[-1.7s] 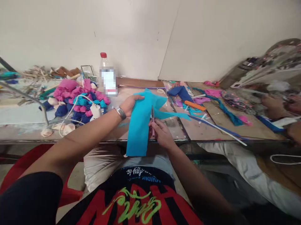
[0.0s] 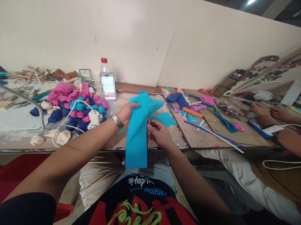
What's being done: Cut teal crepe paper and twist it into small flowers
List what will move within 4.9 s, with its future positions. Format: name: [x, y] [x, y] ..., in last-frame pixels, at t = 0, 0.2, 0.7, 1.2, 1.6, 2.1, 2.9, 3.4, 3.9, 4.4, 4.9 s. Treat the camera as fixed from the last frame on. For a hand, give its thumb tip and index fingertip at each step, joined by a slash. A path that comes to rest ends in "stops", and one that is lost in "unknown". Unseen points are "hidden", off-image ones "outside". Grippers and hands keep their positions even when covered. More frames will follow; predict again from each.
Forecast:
small pink-handled scissors: [149, 124] [149, 124] [150, 125] [152, 124] [153, 124] [152, 124] [153, 122] [153, 120] [155, 119] [152, 120] [152, 120]
left hand: [141, 105]/[146, 104] [141, 105]/[146, 105] [143, 107]/[146, 108] [143, 107]/[148, 107] [144, 107]/[147, 104] [143, 107]/[147, 105] [142, 103]/[148, 102] [139, 99]/[148, 99] [142, 105]/[150, 103] [138, 102]/[148, 98] [138, 106]/[151, 101]
right hand: [147, 124]/[145, 123] [147, 124]/[145, 121] [148, 125]/[148, 123] [151, 125]/[149, 123] [152, 125]/[151, 123] [151, 124]/[150, 122] [152, 123]/[150, 121] [151, 121]/[151, 119] [153, 120]/[152, 118] [151, 123]/[150, 120] [151, 122]/[150, 120]

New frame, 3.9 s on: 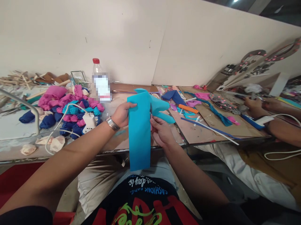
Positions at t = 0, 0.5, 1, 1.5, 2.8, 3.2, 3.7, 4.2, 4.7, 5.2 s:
teal crepe paper sheet: [140, 125] [139, 123] [139, 121] [137, 121] [137, 122] [137, 122] [137, 119] [136, 113] [136, 114] [135, 112]
small pink-handled scissors: [151, 117] [149, 119] [149, 119] [149, 121] [147, 123] [149, 123] [150, 127] [149, 127] [148, 125] [147, 129]
left hand: [137, 104]/[146, 102] [133, 102]/[144, 97] [134, 106]/[147, 100] [133, 100]/[143, 95] [132, 103]/[143, 95] [131, 94]/[141, 92] [131, 98]/[139, 91] [129, 98]/[137, 90] [130, 99]/[139, 94] [130, 99]/[140, 93]
right hand: [150, 119]/[149, 117] [148, 122]/[147, 119] [148, 121]/[147, 119] [148, 123]/[146, 120] [146, 126]/[145, 123] [147, 127]/[146, 123] [149, 130]/[146, 126] [149, 131]/[146, 128] [147, 128]/[145, 126] [145, 132]/[143, 129]

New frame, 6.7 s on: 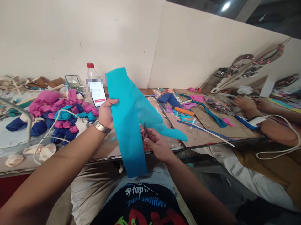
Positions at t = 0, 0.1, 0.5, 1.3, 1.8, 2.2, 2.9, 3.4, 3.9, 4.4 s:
small pink-handled scissors: [145, 134] [141, 134] [141, 132] [142, 129] [141, 128] [141, 127] [140, 129] [140, 129] [140, 127] [140, 125]
right hand: [144, 137]/[142, 131] [140, 140]/[138, 134] [139, 136]/[137, 133] [141, 133]/[139, 128] [140, 132]/[139, 131] [139, 131]/[138, 129] [139, 134]/[138, 133] [138, 134]/[137, 132] [139, 132]/[137, 129] [139, 129]/[138, 127]

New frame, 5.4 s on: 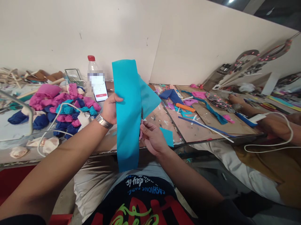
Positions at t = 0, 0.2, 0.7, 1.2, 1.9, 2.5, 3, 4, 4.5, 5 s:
teal crepe paper sheet: [130, 112] [130, 112] [131, 113] [130, 113] [133, 114] [133, 117] [133, 117] [128, 117] [128, 115] [127, 118]
small pink-handled scissors: [142, 121] [142, 121] [143, 120] [143, 120] [145, 119] [146, 123] [144, 123] [140, 131] stops
left hand: [125, 99]/[136, 92] [126, 99]/[135, 91] [127, 97]/[137, 93] [126, 95]/[136, 90] [129, 97]/[137, 91] [131, 95]/[137, 90] [132, 95]/[136, 91] [119, 69]/[120, 58] [121, 85]/[123, 71] [124, 83]/[130, 74]
right hand: [140, 125]/[139, 123] [140, 125]/[139, 124] [141, 123]/[140, 122] [141, 124]/[141, 123] [143, 123]/[143, 121] [145, 127]/[143, 125] [143, 127]/[142, 126] [139, 135]/[139, 132] [139, 134]/[138, 131] [138, 134]/[137, 131]

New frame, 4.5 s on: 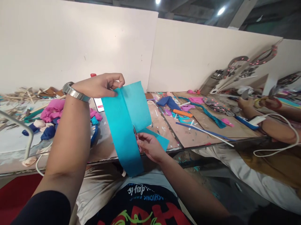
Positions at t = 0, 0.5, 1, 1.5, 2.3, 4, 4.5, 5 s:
left hand: [117, 98]/[119, 87] [121, 96]/[125, 89] [118, 95]/[124, 93] [119, 95]/[125, 93] [124, 96]/[127, 93] unknown

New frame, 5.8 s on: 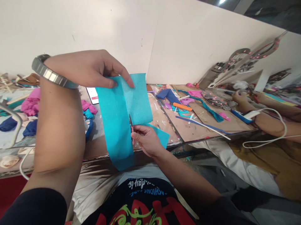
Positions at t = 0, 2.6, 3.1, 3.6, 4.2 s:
teal crepe paper sheet: [120, 117] hidden [120, 122] [121, 123] [121, 125]
small pink-handled scissors: [132, 129] [132, 119] [133, 118] [133, 114] [133, 110]
right hand: [130, 134]/[130, 133] [129, 123]/[131, 127] [129, 122]/[131, 127] [129, 119]/[132, 124] [131, 116]/[131, 119]

